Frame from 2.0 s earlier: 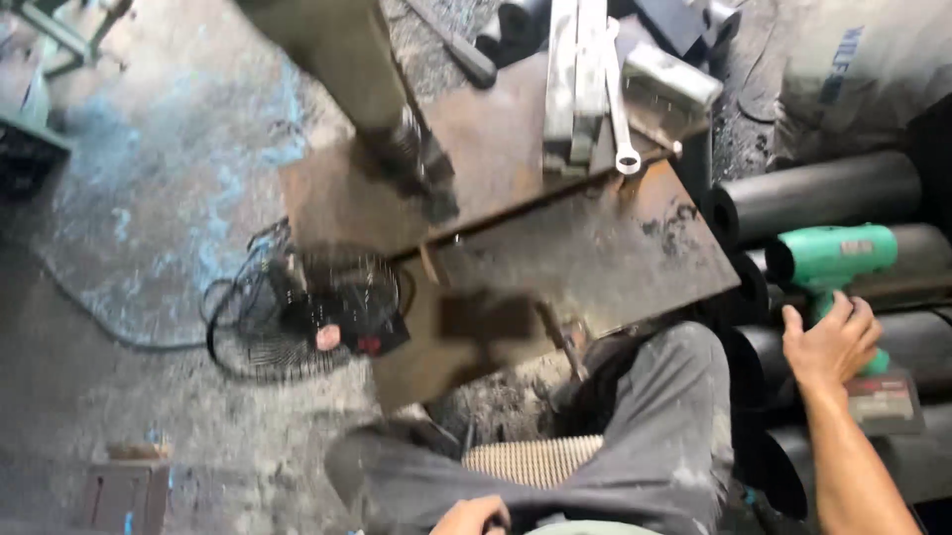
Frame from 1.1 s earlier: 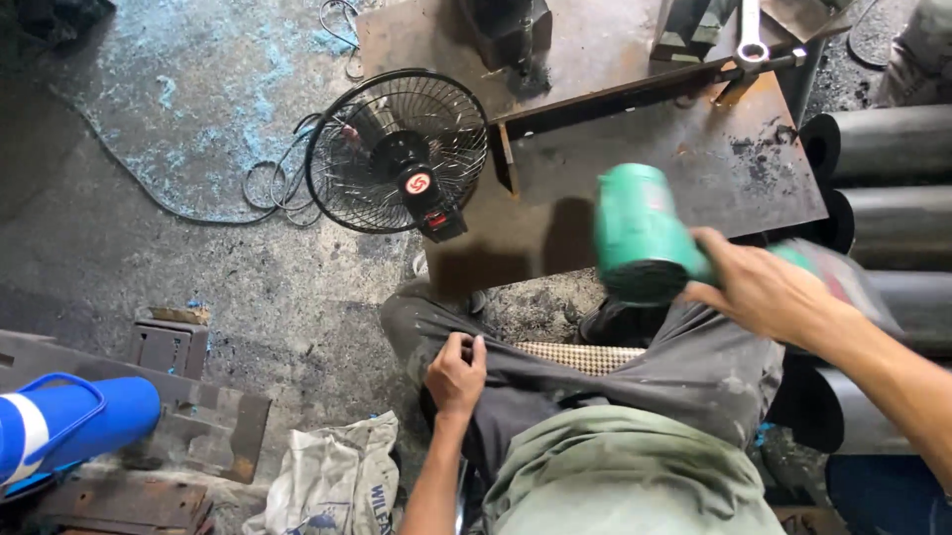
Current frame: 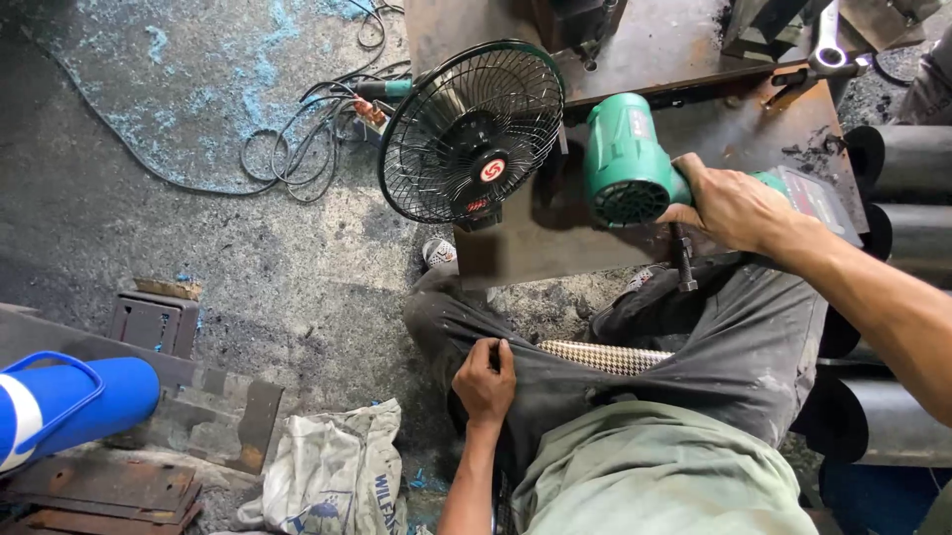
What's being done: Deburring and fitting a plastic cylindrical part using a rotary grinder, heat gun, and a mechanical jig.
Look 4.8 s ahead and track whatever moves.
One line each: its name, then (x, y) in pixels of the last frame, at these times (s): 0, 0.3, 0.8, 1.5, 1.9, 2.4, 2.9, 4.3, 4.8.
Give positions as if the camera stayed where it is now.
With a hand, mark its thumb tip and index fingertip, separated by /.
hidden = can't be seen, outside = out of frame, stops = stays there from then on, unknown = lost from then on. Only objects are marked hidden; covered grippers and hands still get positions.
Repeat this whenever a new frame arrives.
green cordless impact wrench: (657, 175) (725, 130) (654, 289) (822, 231) outside outside outside hidden hidden
left hand: (502, 341)/(498, 346) (507, 338)/(501, 342) (516, 333)/(509, 338) (514, 326)/(507, 329) (515, 325)/(506, 326) (490, 319)/(480, 315) (651, 305)/(647, 292) unknown
right hand: (658, 216)/(682, 173) (703, 174)/(748, 146) (650, 322)/(671, 288) (778, 278)/(816, 264) (863, 325)/(914, 332) (875, 319)/outside (892, 321)/outside unknown

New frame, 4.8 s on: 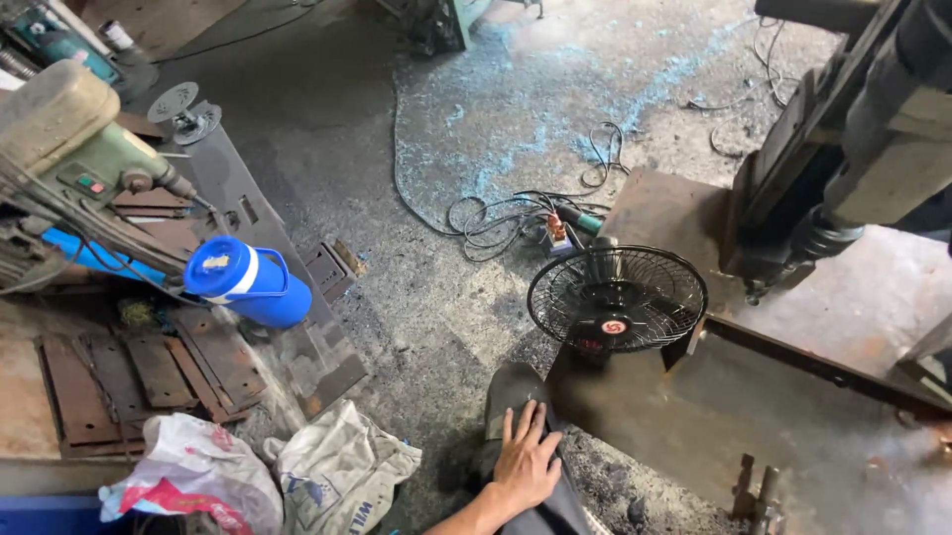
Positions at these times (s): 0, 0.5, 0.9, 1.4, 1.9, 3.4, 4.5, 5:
green cordless impact wrench: hidden (917, 449) (815, 376) (800, 380) (795, 383) (797, 392) stops
black cylindrical part: hidden hidden hidden outside outside outside (466, 368) (472, 367)
left hand: (559, 464)/(556, 436) (488, 515)/(476, 497) (747, 379)/(742, 364) outside outside (899, 5)/(906, 22) (444, 430)/(445, 425) (427, 448)/(434, 454)

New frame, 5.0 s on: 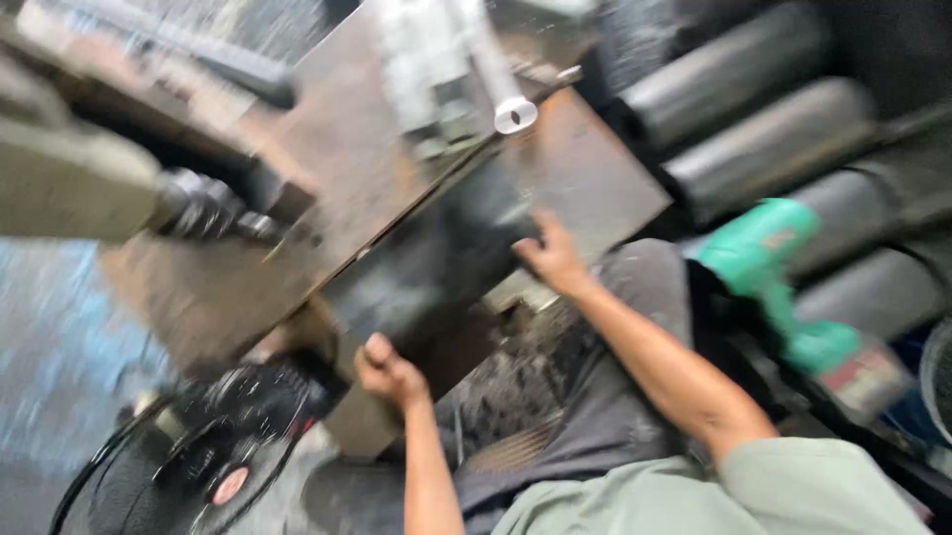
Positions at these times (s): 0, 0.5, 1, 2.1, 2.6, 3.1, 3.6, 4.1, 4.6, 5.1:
black cylindrical part: (431, 260) (439, 276) (439, 276) (436, 256) (414, 248) stops
stepped gray metal block: (428, 74) (428, 74) (428, 74) (428, 74) (432, 161) (435, 227) (455, 276) stops
right hand: (518, 252)/(529, 216) (615, 343)/(612, 301) (620, 297)/(645, 248) (495, 260)/(492, 206) (562, 295)/(560, 281) (537, 367)/(532, 359) (541, 370)/(542, 358) (542, 359)/(533, 376) (544, 356)/(532, 372) (548, 348)/(526, 372)

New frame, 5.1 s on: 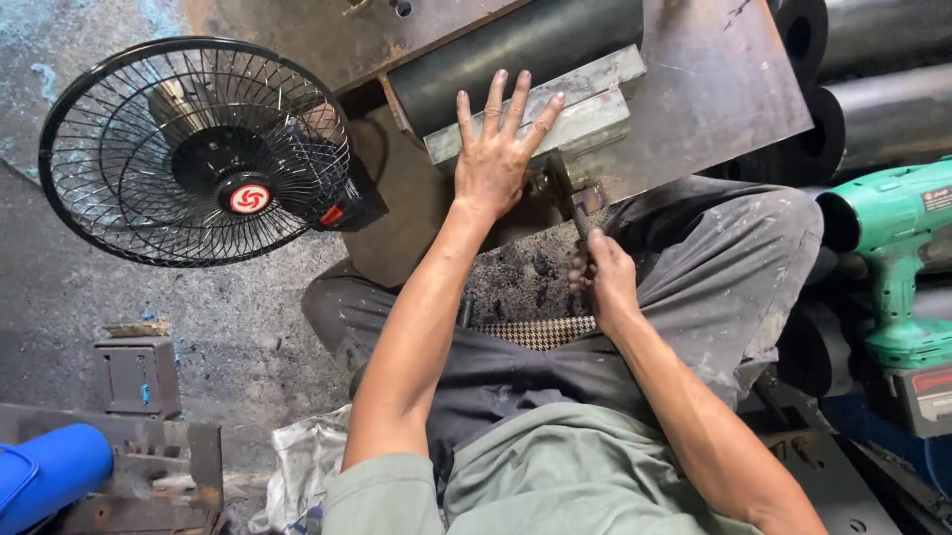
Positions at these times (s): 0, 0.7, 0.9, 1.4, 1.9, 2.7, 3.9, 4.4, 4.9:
silver combination wrench: outside outside outside outside outside outside (530, 146) (517, 147) (506, 145)
metal plate bracket with square tube: hidden hidden hidden hidden outside outside hidden (696, 16) (639, 13)
left hand: (504, 147)/(564, 96) (505, 146)/(563, 94) (505, 146)/(565, 94) (510, 152)/(561, 86) (559, 145)/(560, 63) (553, 88)/(530, 48) (548, 84)/(534, 23) (536, 78)/(520, 16) (524, 85)/(510, 22)
right hand: (611, 225)/(576, 245) (600, 228)/(574, 248) (599, 225)/(586, 244) (577, 216)/(577, 250) (653, 190)/(658, 209) outside unknown

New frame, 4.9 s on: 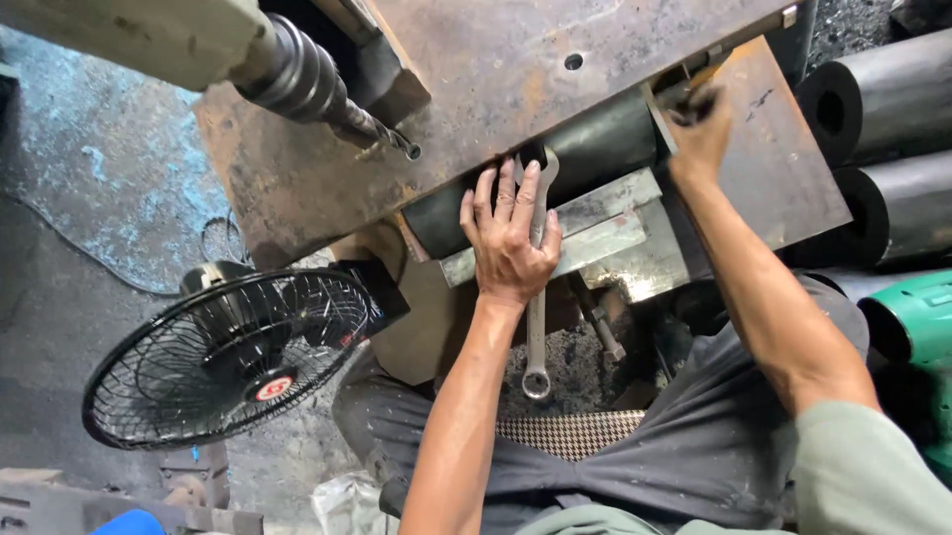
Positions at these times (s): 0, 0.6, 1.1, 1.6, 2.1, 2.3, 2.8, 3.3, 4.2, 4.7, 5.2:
silver combination wrench: (537, 279) (548, 299) (544, 300) (548, 294) (544, 282) (539, 283) stops
right hand: (657, 105)/(687, 96) (795, 5)/(782, 5) (782, 21)/(772, 37) outside (784, 11)/(773, 34) outside/(791, 27) outside/(770, 3) (769, 22)/(764, 35) (753, 7)/(752, 12) unknown

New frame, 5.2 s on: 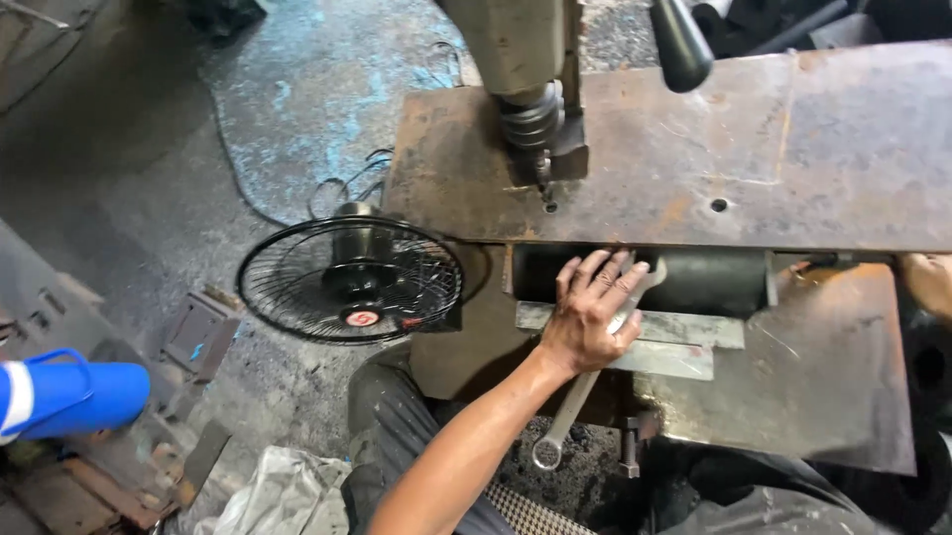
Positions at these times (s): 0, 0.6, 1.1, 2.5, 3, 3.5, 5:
silver combination wrench: (593, 369) (600, 361) (598, 356) (909, 379) (923, 369) outside hidden
dark bolt with silver hex head: hidden (860, 254) hidden (856, 245) (859, 251) (872, 248) (884, 258)
left hand: (633, 319)/(639, 267) (629, 310)/(634, 264) (627, 307)/(639, 265) (744, 312)/(790, 293) stops

